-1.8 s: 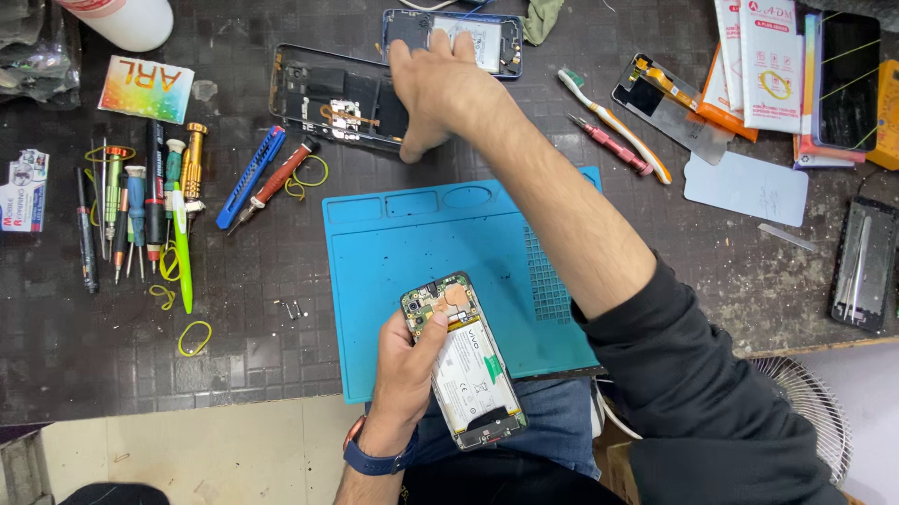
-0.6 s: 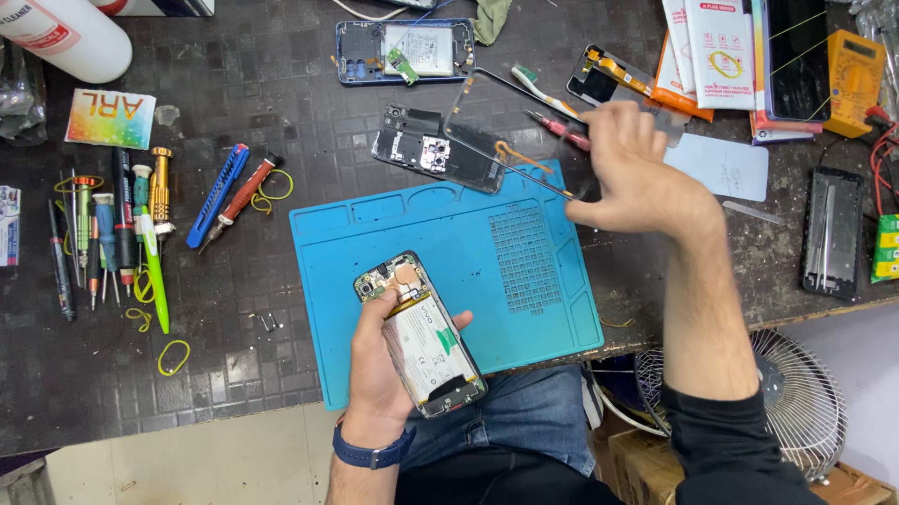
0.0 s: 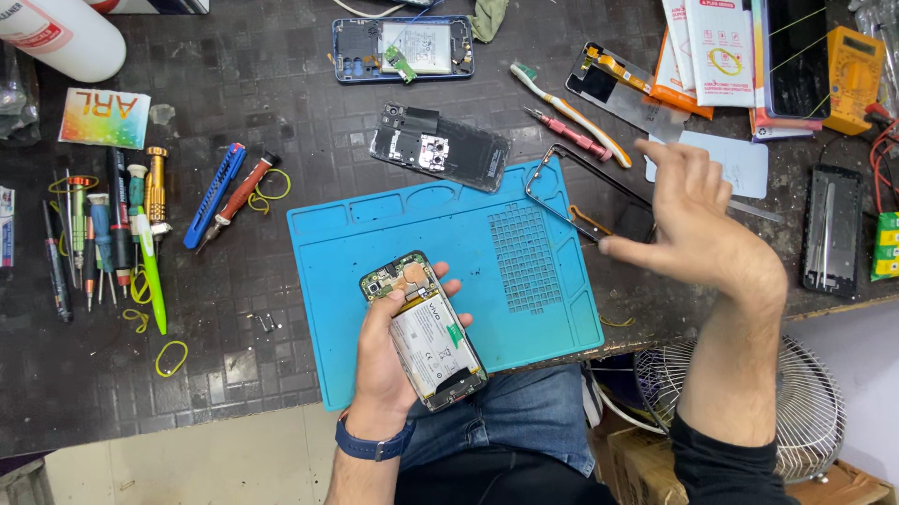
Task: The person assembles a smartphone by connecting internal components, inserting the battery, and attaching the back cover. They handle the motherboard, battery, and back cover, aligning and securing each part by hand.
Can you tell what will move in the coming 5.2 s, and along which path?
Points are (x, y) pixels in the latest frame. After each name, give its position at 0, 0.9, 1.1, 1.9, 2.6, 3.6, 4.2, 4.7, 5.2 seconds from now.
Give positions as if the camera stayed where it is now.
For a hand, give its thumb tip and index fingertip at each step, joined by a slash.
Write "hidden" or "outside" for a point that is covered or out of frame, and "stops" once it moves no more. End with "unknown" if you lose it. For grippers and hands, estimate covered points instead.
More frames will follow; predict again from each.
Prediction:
open smartphone body with battery: (423, 331) (422, 330) (421, 327) (424, 328) (420, 328) (428, 336) (424, 323) (452, 310) (452, 302)
hollow phone frame with orange flex cable: (597, 205) (601, 205) (601, 205) (601, 203) (641, 213) (439, 322) (426, 303) (465, 292) (463, 292)
small black motherboard cover plate: (420, 149) (433, 148) (437, 163) (461, 255) stops
left hand: (395, 291)/(428, 263) (392, 291)/(430, 262) (390, 292)/(427, 261) (384, 296)/(423, 261) (374, 294)/(415, 257) (379, 321)/(420, 273) (399, 321)/(425, 259) (426, 314)/(452, 257) (421, 313)/(457, 257)
right hand: (603, 248)/(643, 141) (427, 126)/(441, 116) (444, 152)/(458, 135) (639, 265)/(653, 252) (701, 245)/(710, 247) (355, 302)/(354, 304) (438, 353)/(436, 294) (464, 336)/(465, 315) (450, 333)/(453, 314)

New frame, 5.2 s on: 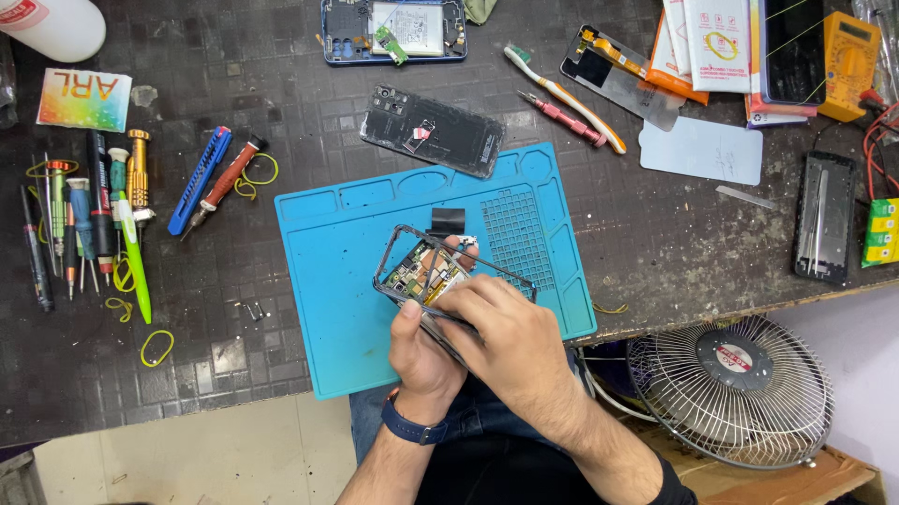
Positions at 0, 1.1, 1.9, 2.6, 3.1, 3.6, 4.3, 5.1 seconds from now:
hollow phone frame with orange flex cable: (454, 282) (442, 286) (438, 283) (445, 290) stops
left hand: (411, 304)/(447, 246) (379, 291)/(437, 238) (378, 287)/(432, 235) (379, 296)/(433, 244) (381, 295)/(436, 246) (382, 294)/(435, 245) (382, 294)/(430, 242) (382, 294)/(428, 240)

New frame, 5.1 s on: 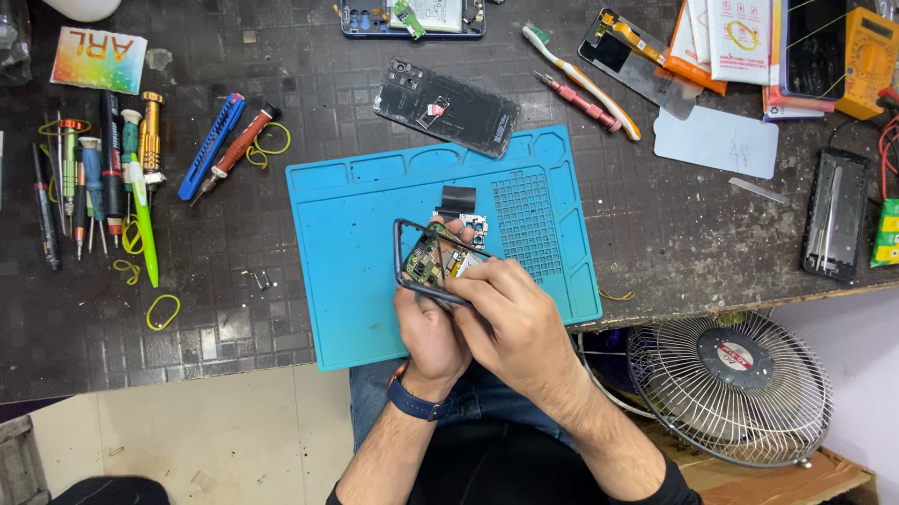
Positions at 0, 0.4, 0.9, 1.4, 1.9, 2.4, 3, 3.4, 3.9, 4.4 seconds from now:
open smartphone body with battery: (455, 275) (456, 276) (456, 277) (447, 286) (454, 286) (454, 291) (451, 296) stops
hollow phone frame with orange flex cable: (458, 271) (462, 274) (462, 273) (452, 280) (449, 289) (448, 295) (448, 300) stops
small black motherboard cover plate: (461, 222) (461, 222) (461, 222) (461, 222) (461, 222) (461, 222) (461, 222) (463, 226) (470, 224) (488, 210)
left hand: (393, 269)/(440, 219) (398, 266)/(439, 219) (406, 264)/(443, 220) (382, 264)/(437, 219) (382, 257)/(436, 222) (363, 265)/(444, 223) (360, 270)/(433, 224) stops
right hand: (460, 305)/(453, 282) (459, 307)/(451, 282) (453, 309)/(451, 283) (440, 328)/(447, 275) (472, 343)/(499, 248) (452, 352)/(510, 269) (523, 247)/(538, 213) (464, 257)/(484, 211) (475, 249)/(494, 228) (494, 226)/(513, 193)

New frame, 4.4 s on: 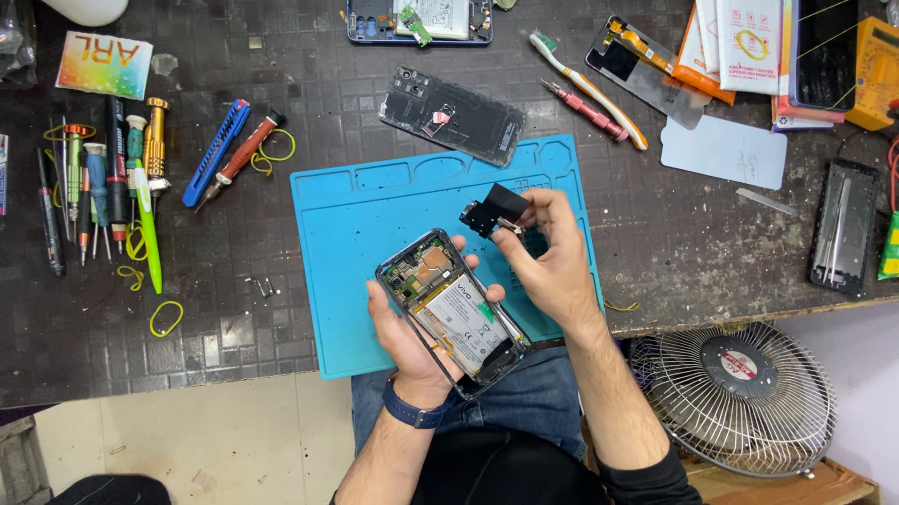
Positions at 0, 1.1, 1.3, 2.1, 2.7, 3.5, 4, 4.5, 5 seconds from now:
small black motherboard cover plate: (492, 217) (517, 209) (518, 195) (417, 228) (434, 260) (443, 271) (433, 267) (425, 265) (427, 258)
left hand: (361, 283)/(440, 238) (377, 280)/(453, 238) (380, 281)/(452, 237) (389, 287)/(468, 250) (388, 285)/(473, 249) (389, 281)/(459, 247) (380, 275)/(446, 228) (376, 277)/(432, 226) (384, 269)/(436, 225)
right hand: (497, 232)/(517, 200) (529, 187)/(529, 175) (529, 172)/(518, 153) (444, 211)/(451, 209) (451, 222)/(439, 225) (439, 270)/(431, 237) (458, 298)/(480, 228) (479, 388)/(522, 300) (478, 387)/(508, 298)

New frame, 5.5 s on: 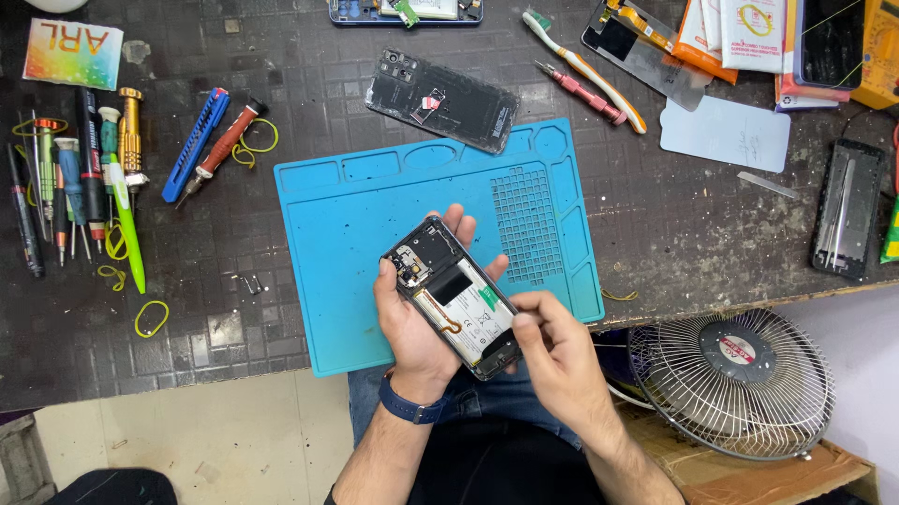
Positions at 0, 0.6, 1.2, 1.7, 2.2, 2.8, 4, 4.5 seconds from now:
open smartphone body with battery: (457, 297) (472, 285) (498, 263) (478, 277) (471, 308) (469, 309) (460, 303) (473, 293)
hollow phone frame with orange flex cable: (457, 297) (472, 285) (498, 263) (478, 277) (471, 308) (469, 309) (460, 303) (473, 293)
small black motherboard cover plate: (426, 255) (437, 248) (454, 237) (449, 243) (456, 263) (447, 263) (441, 286) (429, 278)
left hand: (382, 261)/(434, 213) (398, 256)/(449, 208) (428, 252)/(478, 239) (412, 258)/(458, 242) (411, 262)/(459, 245) (392, 261)/(441, 233) (435, 249)/(444, 247) (409, 239)/(425, 235)
right hand: (513, 318)/(506, 306) (540, 288)/(524, 295) (561, 253)/(551, 238) (513, 265)/(520, 214) (486, 220)/(493, 238) (486, 240)/(482, 249) (476, 276)/(479, 272) (528, 273)/(513, 276)

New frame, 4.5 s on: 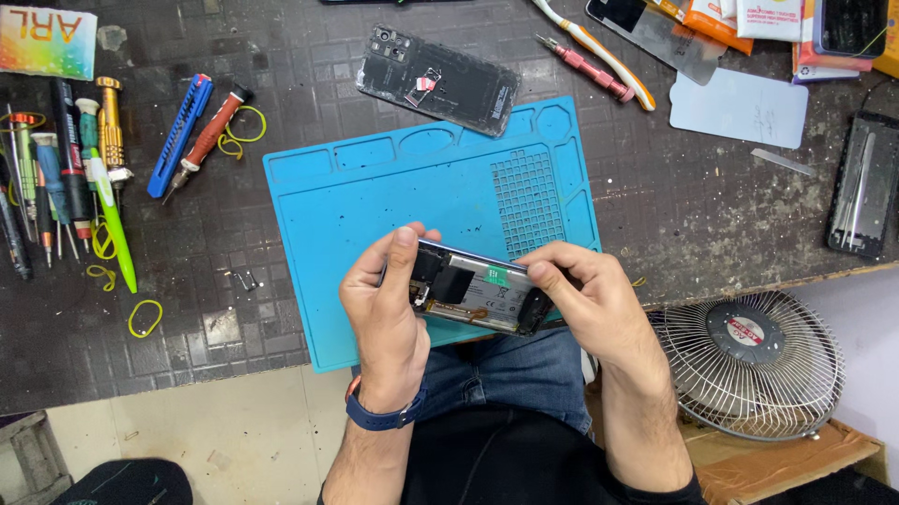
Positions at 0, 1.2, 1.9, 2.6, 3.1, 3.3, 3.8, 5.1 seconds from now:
open smartphone body with battery: (471, 288) (475, 279) (472, 276) (473, 273) (473, 271) (474, 268) (478, 268) (492, 266)
hollow phone frame with orange flex cable: (471, 288) (475, 286) (472, 281) (474, 278) (473, 273) (474, 269) (479, 274) (492, 272)
small black motherboard cover plate: (424, 274) (439, 280) (431, 277) (424, 273) (420, 272) (422, 267) (446, 266) (454, 262)
left hand: (402, 234)/(419, 228) (464, 302)/(442, 259) (463, 293)/(457, 273) (428, 292)/(413, 260) (402, 287)/(398, 275) (414, 289)/(408, 269) (436, 289)/(432, 269) (460, 290)/(461, 273)
right hand: (528, 266)/(513, 269) (500, 289)/(499, 274) (491, 284)/(486, 266) (477, 286)/(480, 270) (434, 285)/(433, 276) (436, 283)/(435, 271) (537, 270)/(541, 251) (518, 280)/(523, 272)

